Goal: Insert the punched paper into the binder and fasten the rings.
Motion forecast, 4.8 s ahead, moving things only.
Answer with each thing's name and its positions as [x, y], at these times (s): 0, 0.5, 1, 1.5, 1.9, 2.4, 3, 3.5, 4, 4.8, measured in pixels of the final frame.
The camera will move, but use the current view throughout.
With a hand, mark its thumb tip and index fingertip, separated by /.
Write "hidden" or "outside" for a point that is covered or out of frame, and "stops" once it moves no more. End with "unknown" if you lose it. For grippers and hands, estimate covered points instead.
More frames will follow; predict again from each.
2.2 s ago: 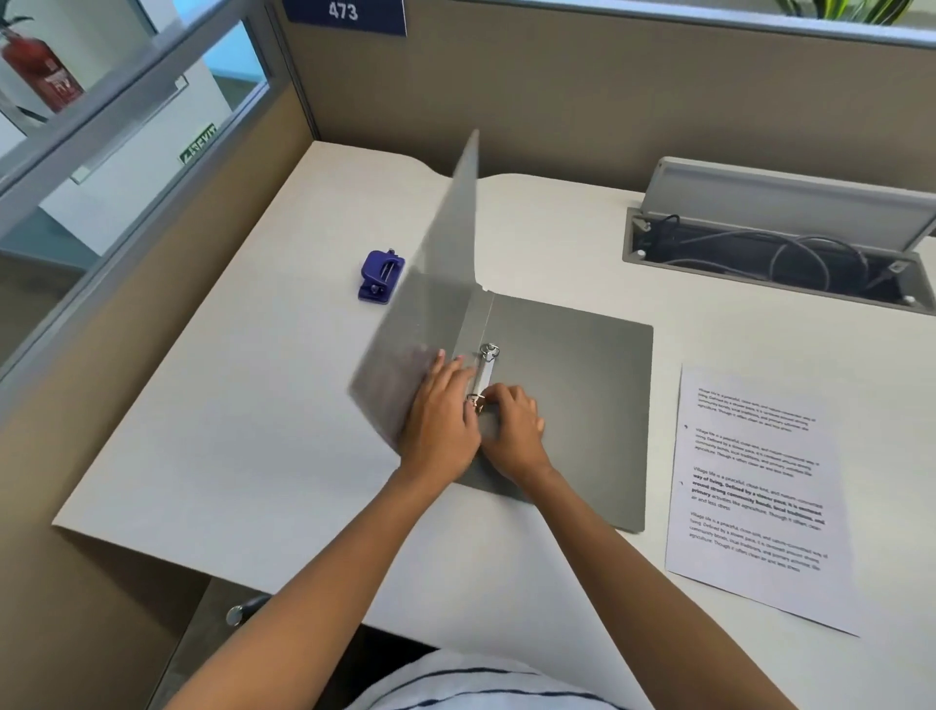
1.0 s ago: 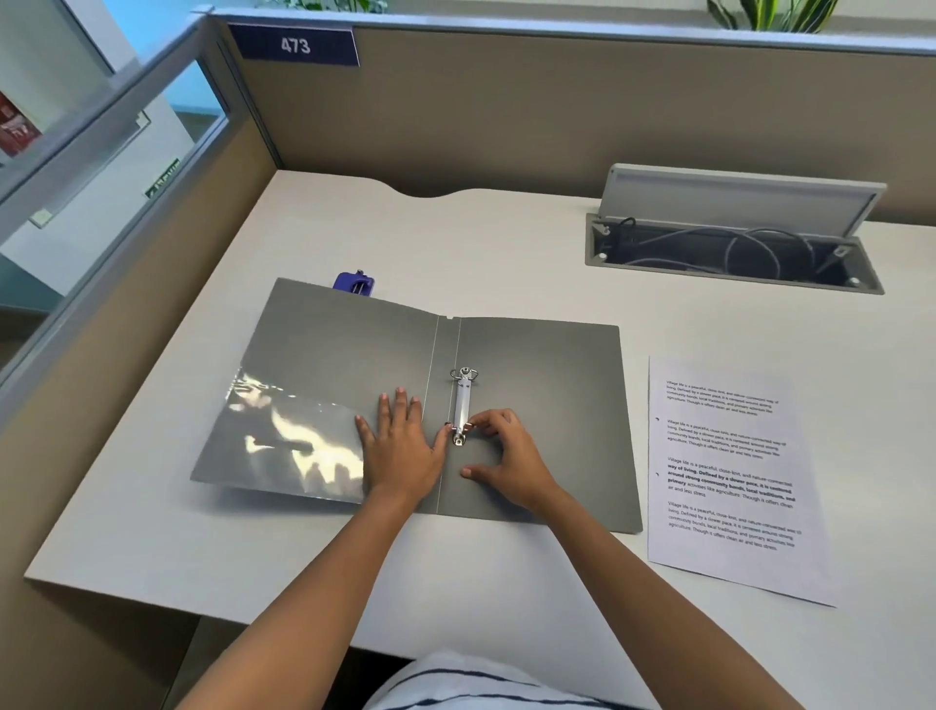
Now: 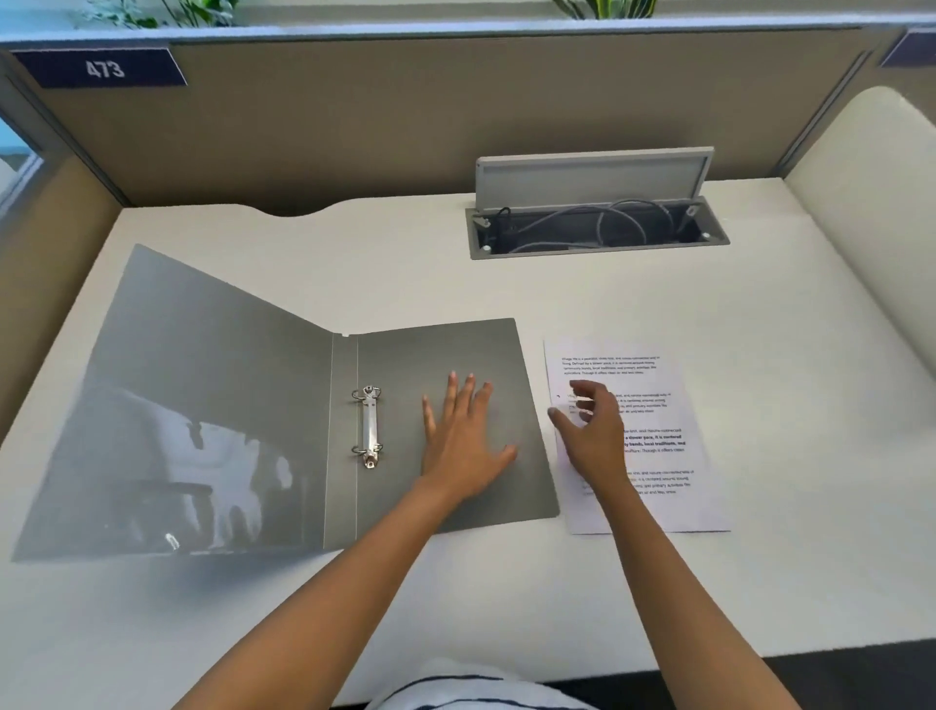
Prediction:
stack of punched printed paper: [632, 432] [623, 431] [613, 413] [611, 385] [534, 341] [501, 344] [501, 355] [495, 363] [461, 398] [441, 408]
left hand: [515, 440]/[486, 379] [581, 491]/[563, 409] [581, 491]/[564, 408] [581, 410]/[545, 375] [487, 358]/[492, 344] [453, 347]/[455, 334] [461, 351]/[460, 332] [461, 368]/[447, 346] [435, 392]/[424, 386] [373, 392]/[376, 397]
right hand: [552, 412]/[573, 387] [617, 426]/[706, 433] [613, 381]/[648, 394] [607, 355]/[618, 339] [587, 335]/[590, 324] [544, 354]/[550, 346] [524, 376]/[537, 340] [517, 393]/[530, 353] [508, 379]/[503, 372] [490, 382]/[481, 377]

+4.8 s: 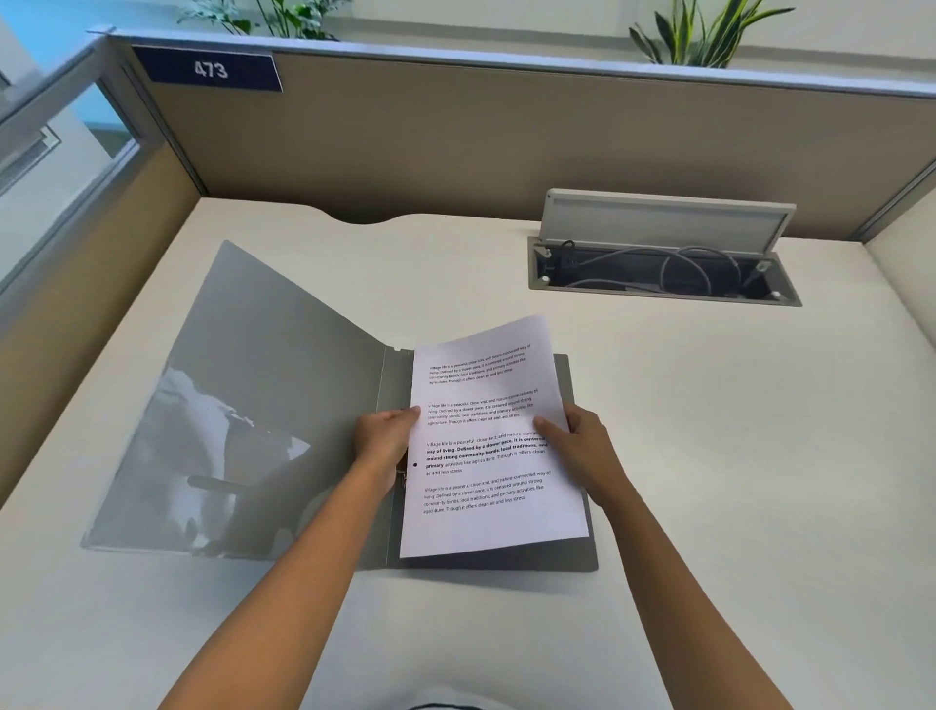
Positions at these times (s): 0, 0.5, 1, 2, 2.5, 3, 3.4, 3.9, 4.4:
grey ring binder: [366, 432] [366, 432] [366, 432] [366, 432] [366, 432] [366, 432] [370, 445] [410, 469] [413, 482]
stack of punched printed paper: [487, 439] [490, 449] [489, 458] [489, 459] [489, 457] [487, 459] [486, 459] [525, 474] [503, 473]
left hand: [420, 413]/[422, 418] [425, 438]/[416, 431] [416, 473]/[398, 478] [414, 478]/[420, 480] [417, 483]/[403, 493] [417, 466]/[391, 478] [416, 467]/[396, 479] [464, 488]/[444, 513] [550, 443]/[552, 454]
right hand: [541, 420]/[532, 413] [541, 430]/[536, 429] [538, 453]/[530, 447] [539, 466]/[534, 454] [551, 478]/[550, 467] [552, 481]/[565, 480] [552, 482]/[563, 483] [591, 485]/[603, 481] [534, 478]/[537, 445]

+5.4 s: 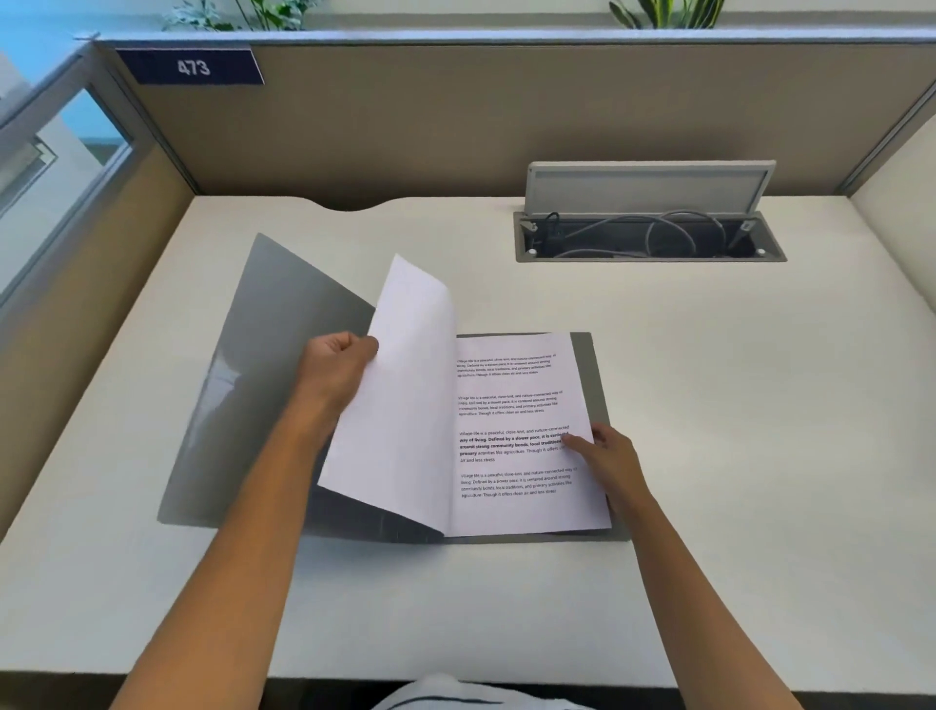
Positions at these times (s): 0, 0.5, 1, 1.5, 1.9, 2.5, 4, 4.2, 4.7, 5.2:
stack of punched printed paper: [490, 427] [491, 431] [465, 415] [468, 416] [491, 420] [480, 428] stops
left hand: [375, 348]/[367, 359] [359, 373]/[347, 317] [471, 374]/[473, 371] [486, 396]/[488, 384] [466, 396]/[465, 399] [333, 361]/[318, 340] [362, 371]/[362, 381] [326, 372]/[327, 380] [346, 383]/[313, 359] [361, 401]/[345, 382]
right hand: [566, 438]/[569, 435] [555, 431]/[562, 428] [469, 405]/[478, 417] [488, 413]/[498, 416] [520, 413]/[512, 404] [559, 417]/[543, 412] [560, 416]/[552, 412] [572, 427]/[565, 423] [565, 440]/[563, 431] [537, 416]/[542, 409]

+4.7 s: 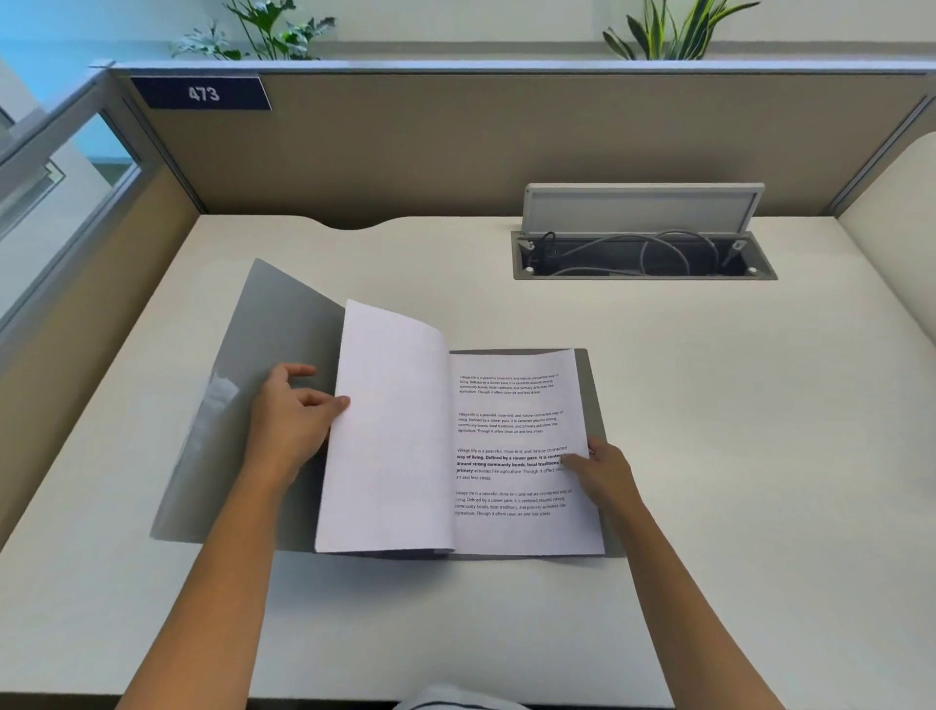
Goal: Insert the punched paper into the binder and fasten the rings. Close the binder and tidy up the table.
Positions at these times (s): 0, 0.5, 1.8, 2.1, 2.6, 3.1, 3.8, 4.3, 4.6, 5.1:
grey ring binder: [407, 442] [407, 442] [407, 442] [407, 442] [402, 435] [401, 437] [403, 440] [412, 452] [412, 452] [431, 453]
stack of punched printed paper: [480, 445] [480, 444] [515, 440] [523, 441] [521, 443] [519, 445] [517, 460] [524, 470] stops
left hand: [346, 398]/[313, 375] [360, 416]/[344, 398] [440, 437]/[426, 424] [454, 437]/[452, 430] [445, 445]/[450, 444] [450, 428]/[443, 426] [438, 418]/[434, 436] [370, 340]/[329, 322] [305, 337]/[232, 309] [357, 303]/[293, 281]
right hand: [562, 455]/[560, 446] [534, 431]/[539, 425] [598, 436]/[588, 467] [595, 437]/[592, 442] [582, 444]/[585, 431] [583, 445]/[586, 429] [586, 458]/[591, 447] [603, 460]/[605, 448] stops

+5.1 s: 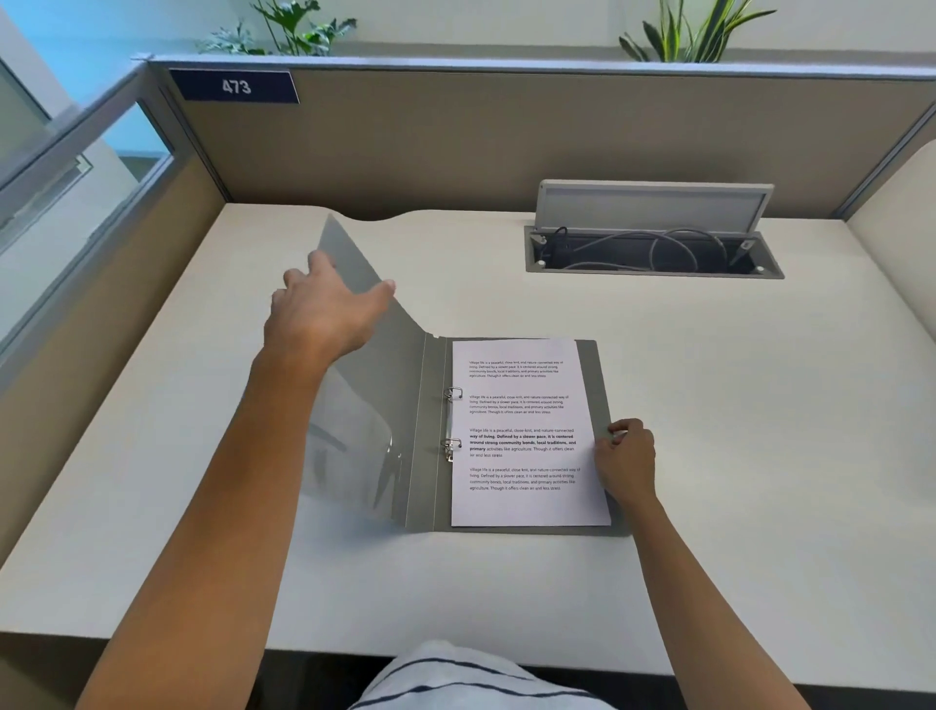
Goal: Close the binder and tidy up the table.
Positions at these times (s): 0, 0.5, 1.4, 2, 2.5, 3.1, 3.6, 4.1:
grey ring binder: [446, 425] [514, 426] [526, 433] [522, 421] [481, 357] [448, 291] [453, 278] [454, 276]
left hand: [384, 278]/[324, 258] [496, 292]/[488, 316] [499, 439]/[436, 393] [498, 424]/[477, 410] [453, 352]/[438, 343] [426, 275]/[393, 270] [429, 267]/[390, 245] [432, 274]/[409, 252]
right hand: [607, 444]/[611, 434] [612, 437]/[613, 433] [588, 438]/[618, 430] [593, 423]/[614, 418] [543, 363]/[558, 354] [497, 304]/[519, 283] [497, 297]/[515, 280] [499, 290]/[517, 276]

